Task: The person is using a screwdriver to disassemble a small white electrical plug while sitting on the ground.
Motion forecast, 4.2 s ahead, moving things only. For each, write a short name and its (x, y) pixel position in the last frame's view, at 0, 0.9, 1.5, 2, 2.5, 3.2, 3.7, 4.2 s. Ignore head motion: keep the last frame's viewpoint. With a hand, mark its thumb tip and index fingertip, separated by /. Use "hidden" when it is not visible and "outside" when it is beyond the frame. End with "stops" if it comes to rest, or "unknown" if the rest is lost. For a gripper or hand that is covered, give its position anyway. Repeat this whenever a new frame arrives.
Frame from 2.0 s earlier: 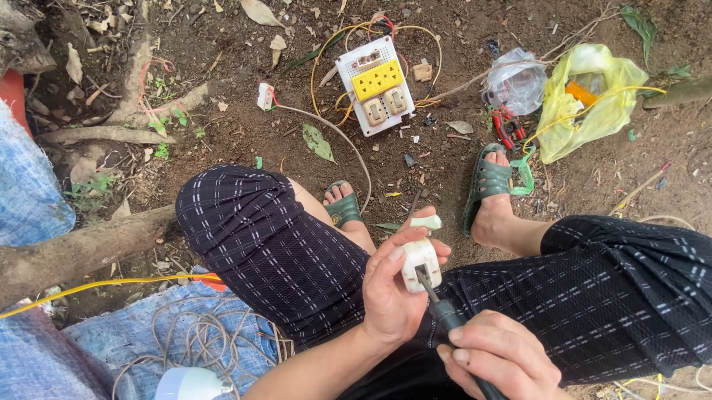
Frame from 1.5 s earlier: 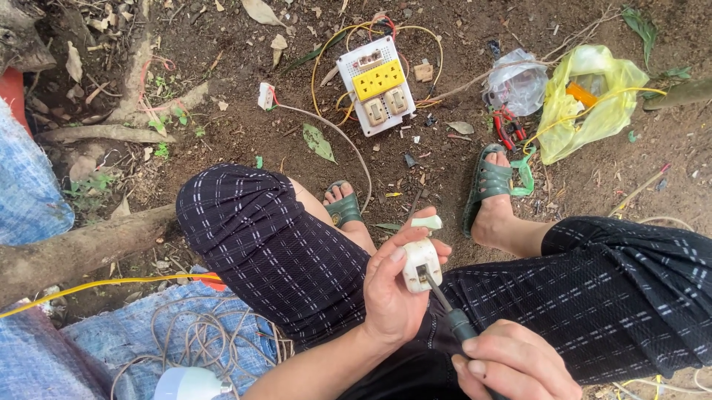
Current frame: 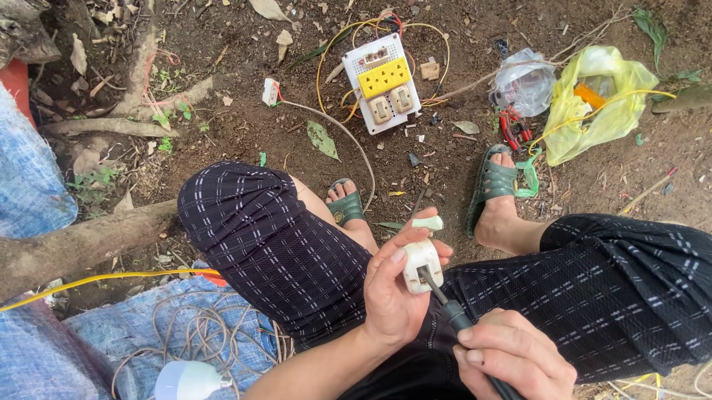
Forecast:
white plastic switch housing: (422, 266) (421, 265) (425, 266) (425, 266) (424, 266) (423, 266) (416, 278) (429, 287)
dark-handled screwdriver: (461, 322) (457, 322) (461, 322) (462, 321) (461, 320) (461, 323) (502, 273) (498, 259)
small pale green switch rocker: (427, 222) (427, 220) (430, 222) (431, 222) (429, 222) (427, 223) (429, 235) (447, 246)
left hand: (406, 255)/(429, 235) (403, 254)/(426, 233) (406, 253)/(430, 234) (407, 255)/(431, 234) (405, 254)/(430, 234) (404, 256)/(428, 235) (397, 257)/(425, 244) (424, 272)/(449, 258)
right hand: (453, 350)/(476, 354) (449, 348)/(472, 352) (456, 352)/(480, 353) (456, 351)/(479, 352) (454, 350)/(478, 351) (455, 350)/(478, 350) (463, 260)/(463, 245) (459, 258)/(453, 245)

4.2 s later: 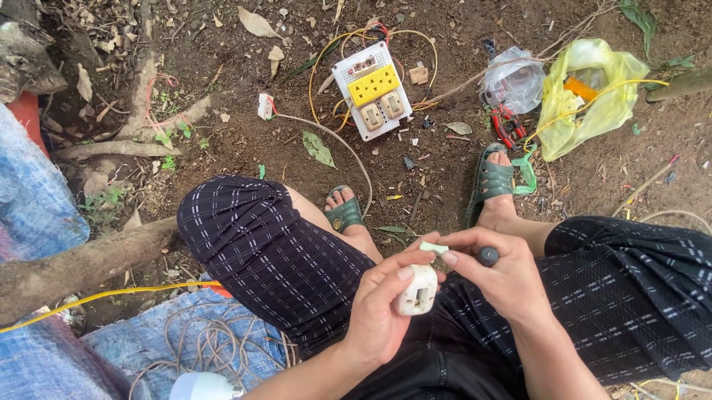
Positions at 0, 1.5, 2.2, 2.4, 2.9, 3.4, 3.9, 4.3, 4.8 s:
white plastic switch housing: (416, 290) (401, 261) (399, 257) (401, 256) (410, 264) (414, 270) (414, 265) (402, 256) (412, 272)
dark-handled screwdriver: (486, 258) (445, 314) (448, 275) (463, 278) (462, 295) (468, 286) (451, 283) (449, 280) (449, 286)
small pale green switch rocker: (434, 248) hidden (402, 267) (404, 264) (416, 264) (424, 275) (418, 272) (401, 261) (410, 285)
left hand: (411, 275)/(435, 260) (416, 274)/(404, 232) (401, 252)/(398, 224) (403, 247)/(404, 222) (406, 251)/(416, 232) (431, 289)/(422, 242) (429, 289)/(421, 238) (428, 287)/(420, 236) (428, 308)/(418, 253)
right hand: (448, 259)/(442, 246) (411, 291)/(418, 284) (419, 279)/(411, 255) (426, 277)/(432, 239) (424, 285)/(426, 278) (431, 294)/(435, 254) (421, 331)/(417, 304) (418, 319)/(416, 293) (419, 295)/(418, 271)

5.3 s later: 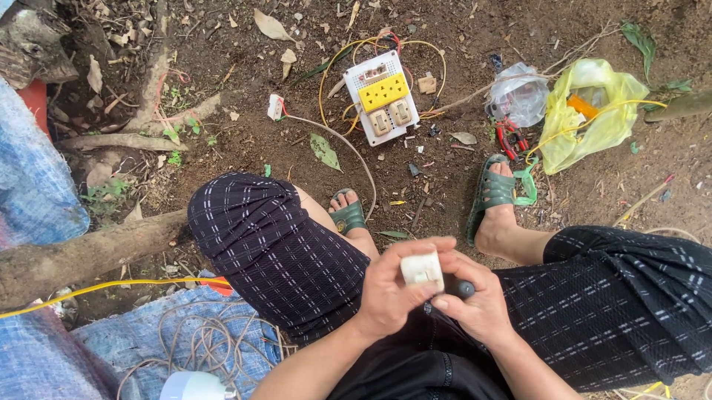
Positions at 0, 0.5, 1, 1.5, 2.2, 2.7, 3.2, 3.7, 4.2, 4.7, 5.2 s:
dark-handled screwdriver: (461, 289) (460, 286) (462, 287) (486, 272) (470, 277) (467, 278) (468, 273) (469, 276) (465, 264) (472, 275) (467, 266)
small pale green switch rocker: (428, 281) (428, 281) (438, 290) (429, 266) (434, 283) (426, 297) (428, 287) (428, 286) (426, 270) (429, 286) (427, 277)
left hand: (438, 291)/(433, 251) (444, 305)/(439, 240) (455, 304)/(448, 246) (432, 281)/(421, 215) (431, 295)/(438, 242) (432, 316)/(447, 248) (422, 300)/(428, 249) (425, 301)/(431, 252) (423, 279)/(428, 242) (423, 300)/(436, 248) (428, 297)/(428, 245)
right hand: (430, 303)/(429, 268) (429, 296)/(430, 270) (434, 299)/(431, 276) (453, 280)/(455, 246) (436, 294)/(434, 250) (434, 297)/(434, 274) (438, 295)/(433, 265) (437, 292)/(436, 266) (439, 269)/(437, 263) (439, 288)/(438, 270) (438, 277)/(435, 263)

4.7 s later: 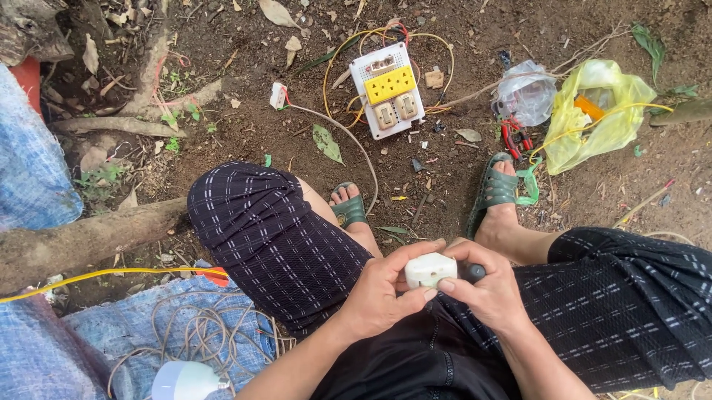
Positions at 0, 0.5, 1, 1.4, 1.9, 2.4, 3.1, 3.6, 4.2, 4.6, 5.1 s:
white plastic switch housing: (431, 271) (426, 264) (425, 262) (427, 236) (429, 219) (428, 218) (427, 213) (425, 220) (418, 223) (449, 176) (474, 96)
dark-handled screwdriver: (473, 273) (468, 264) (470, 265) (467, 244) (474, 225) (476, 227) (468, 235) (471, 230) (461, 234) (487, 203) (509, 145)
small pale green switch rocker: (429, 283) (428, 274) (425, 272) (433, 250) (432, 231) (431, 232) (435, 219) (427, 232) (420, 233) (451, 191) hidden
left hand: (424, 297)/(439, 246) (428, 294)/(430, 243) (423, 293)/(427, 235) (427, 257)/(430, 214) (433, 236)/(431, 193) (435, 235)/(437, 193) (423, 220)/(426, 189) (427, 233)/(425, 190) (419, 237)/(418, 200) (444, 193)/(452, 154) (476, 107)/(484, 60)
right hand: (439, 285)/(439, 268) (439, 275)/(435, 260) (441, 275)/(437, 256) (428, 250)/(429, 231) (433, 232)/(438, 212) (438, 226)/(440, 212) (456, 212)/(441, 199) (438, 231)/(440, 211) (430, 232)/(427, 217) (461, 189)/(456, 167) (493, 98)/(483, 87)

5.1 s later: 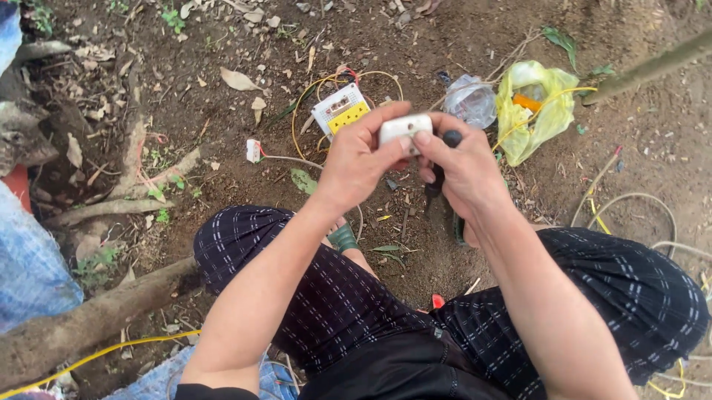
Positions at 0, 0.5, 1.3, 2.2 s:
white plastic switch housing: (405, 133) (380, 134) (383, 170) (382, 177)
dark-handled screwdriver: (441, 169) (418, 170) (432, 184) (439, 200)
small pale green switch rocker: hidden hidden (396, 170) (423, 167)
left hand: (407, 142)/(408, 105) (398, 166)/(361, 95) (402, 198)/(391, 146) (391, 201)/(384, 146)
right hand: (418, 134)/(413, 125) (401, 124)/(392, 123) (396, 176)/(394, 163) (437, 151)/(427, 146)

